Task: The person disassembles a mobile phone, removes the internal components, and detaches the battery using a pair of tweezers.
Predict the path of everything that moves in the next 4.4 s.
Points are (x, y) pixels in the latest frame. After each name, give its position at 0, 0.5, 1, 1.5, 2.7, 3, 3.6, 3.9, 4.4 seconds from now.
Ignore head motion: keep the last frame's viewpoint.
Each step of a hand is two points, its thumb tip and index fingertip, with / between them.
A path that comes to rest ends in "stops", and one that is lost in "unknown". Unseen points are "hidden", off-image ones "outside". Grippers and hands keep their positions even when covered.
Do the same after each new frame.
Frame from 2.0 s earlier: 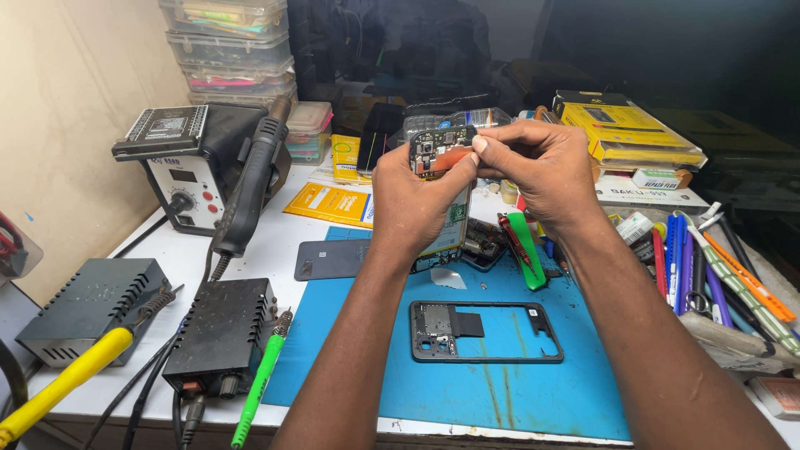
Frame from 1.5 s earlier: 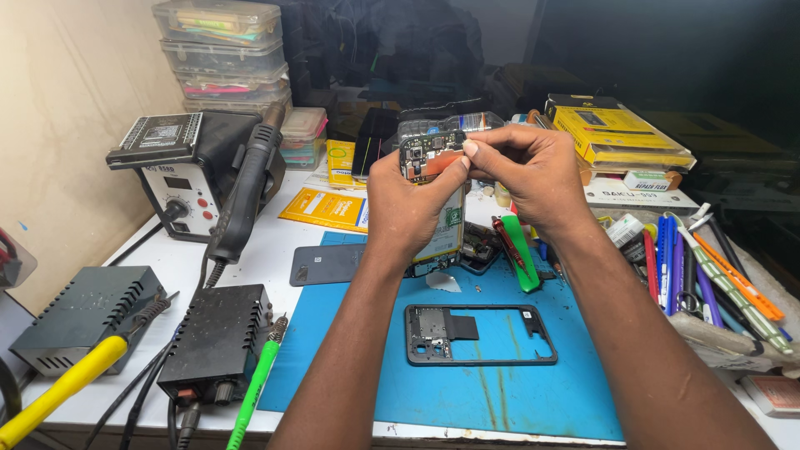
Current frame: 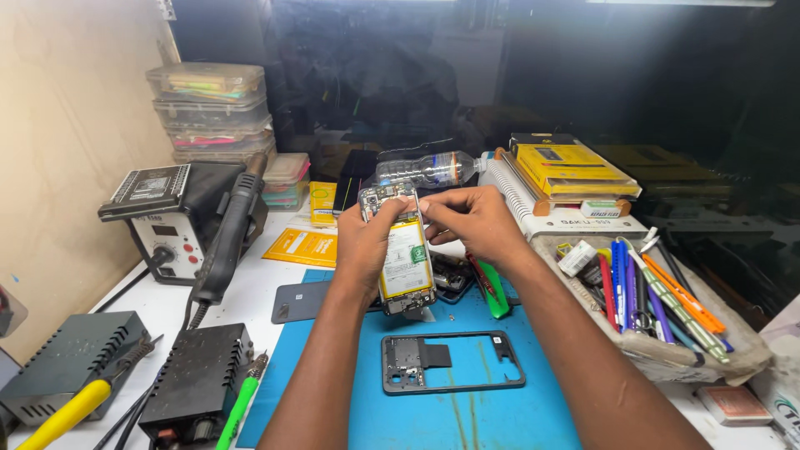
opened smartphone with yellow-edged battery: (400, 247) (398, 250) (399, 247) (396, 249) (392, 243) (392, 243) (389, 240) (389, 240) (383, 237)
left hand: (404, 199)/(410, 203) (409, 201)/(413, 205) (406, 201)/(412, 202) (401, 200)/(406, 200) (394, 197)/(399, 201) (395, 196)/(402, 201) (388, 194)/(392, 197) (389, 194)/(393, 198) (376, 191)/(382, 191)
right hand: (426, 206)/(417, 207) (424, 208)/(418, 208) (425, 212)/(416, 204) (423, 220)/(415, 203) (421, 222)/(413, 218) (421, 224)/(415, 219) (419, 231)/(409, 215) (420, 232)/(410, 215) (424, 249)/(408, 209)

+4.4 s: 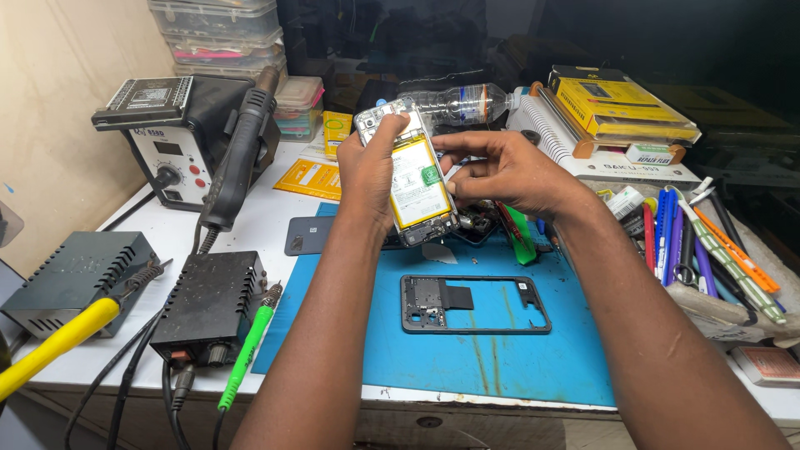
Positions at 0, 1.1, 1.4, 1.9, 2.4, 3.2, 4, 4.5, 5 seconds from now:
left hand: (403, 118)/(409, 120) (412, 121)/(416, 126) (416, 121)/(419, 125) (419, 123)/(424, 131) (424, 124)/(428, 133) (425, 123)/(430, 131) (399, 118)/(403, 123) (391, 116)/(392, 121) (377, 115)/(380, 117)
right hand: (453, 188)/(436, 143) (450, 171)/(436, 149) (451, 167)/(437, 151) (449, 174)/(442, 167) (452, 166)/(448, 171) (452, 168)/(447, 167) (448, 195)/(434, 161) (450, 202)/(430, 156) (443, 188)/(426, 151)

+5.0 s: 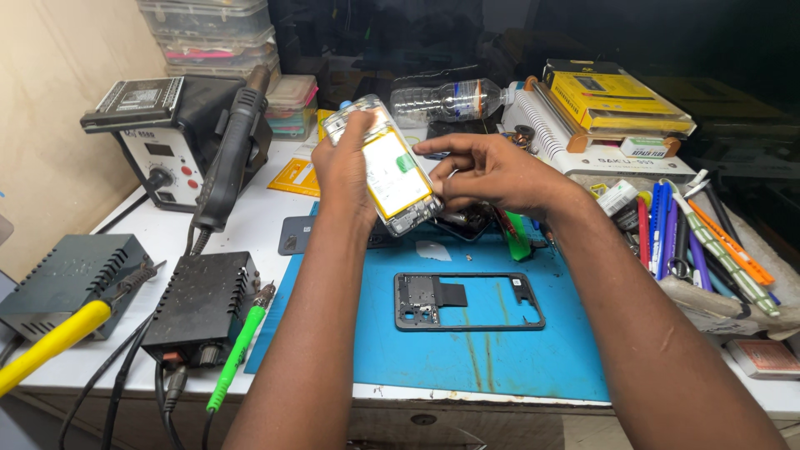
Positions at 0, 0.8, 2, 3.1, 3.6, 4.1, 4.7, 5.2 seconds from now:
opened smartphone with yellow-edged battery: (385, 166) (464, 116) (448, 182) stops
left hand: (368, 115)/(372, 116) (419, 130)/(426, 114) (438, 126)/(453, 143) (446, 134)/(447, 152) (445, 137)/(443, 149) (438, 131)/(443, 140) (446, 138)/(446, 144) (443, 130)/(445, 144)
right hand: (435, 187)/(418, 150) (506, 93)/(527, 71) (463, 119)/(458, 117) (456, 128)/(454, 127) (462, 121)/(454, 112) stops

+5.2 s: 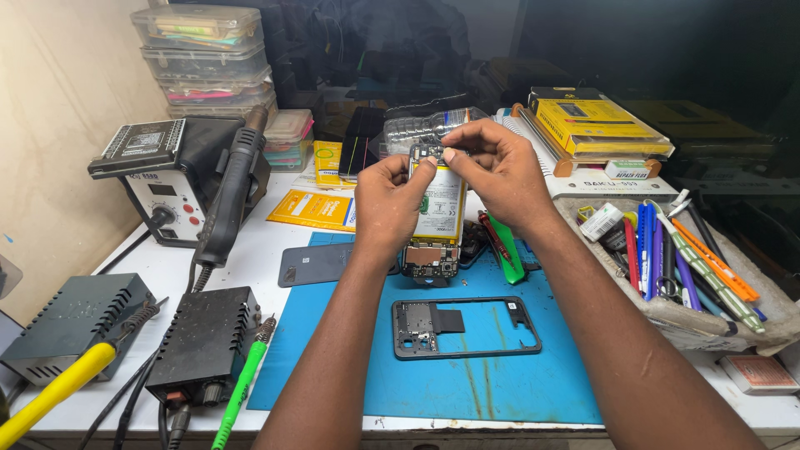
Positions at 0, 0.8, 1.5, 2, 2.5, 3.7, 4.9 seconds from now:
opened smartphone with yellow-edged battery: (436, 211) (439, 212) (440, 215) (441, 214) (435, 213) (432, 195) (431, 195)
right hand: (451, 156)/(448, 144) (446, 158)/(444, 153) (447, 156)/(447, 157) (445, 156)/(446, 156) (454, 150)/(449, 137) (450, 154)/(454, 129) (449, 152)/(458, 129)

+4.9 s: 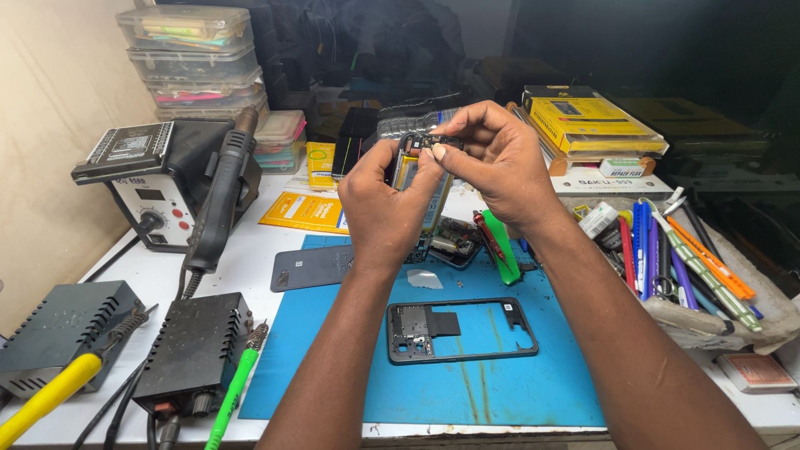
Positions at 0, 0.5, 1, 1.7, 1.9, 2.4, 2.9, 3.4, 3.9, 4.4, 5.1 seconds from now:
opened smartphone with yellow-edged battery: (424, 196) (423, 195) (421, 193) (414, 169) (413, 170) (412, 169) (371, 191) (375, 196) (378, 196) (396, 200) (422, 209)
metal tweezers: hidden hidden hidden hidden hidden hidden hidden hidden hidden (520, 72) (509, 114)
red and black slim tool: (489, 238) (489, 238) (489, 238) (489, 238) (489, 238) (489, 238) (491, 236) (482, 226) (500, 224) stops
left hand: (432, 154)/(422, 161) (431, 153)/(421, 157) (430, 153)/(422, 158) (433, 156)/(420, 161) (433, 157)/(421, 160) (432, 155)/(419, 159) (336, 148)/(351, 156) (342, 152)/(355, 159) (349, 151)/(360, 161) (378, 154)/(385, 165) (427, 163)/(423, 170)
right hand: (441, 152)/(450, 129) (438, 151)/(433, 127) (441, 154)/(436, 131) (448, 153)/(438, 133) (448, 152)/(440, 131) (447, 153)/(440, 131) (485, 240)/(490, 233) (489, 258)/(510, 252) (486, 199)/(515, 207) (516, 91)/(502, 97) (465, 119)/(492, 108)

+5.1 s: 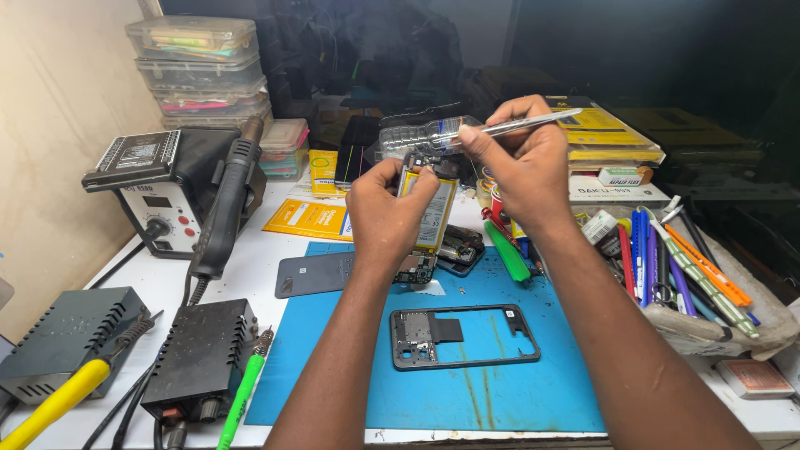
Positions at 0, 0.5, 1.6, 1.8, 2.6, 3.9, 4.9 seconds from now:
metal tweezers: (510, 126) (493, 138) (497, 137) stops

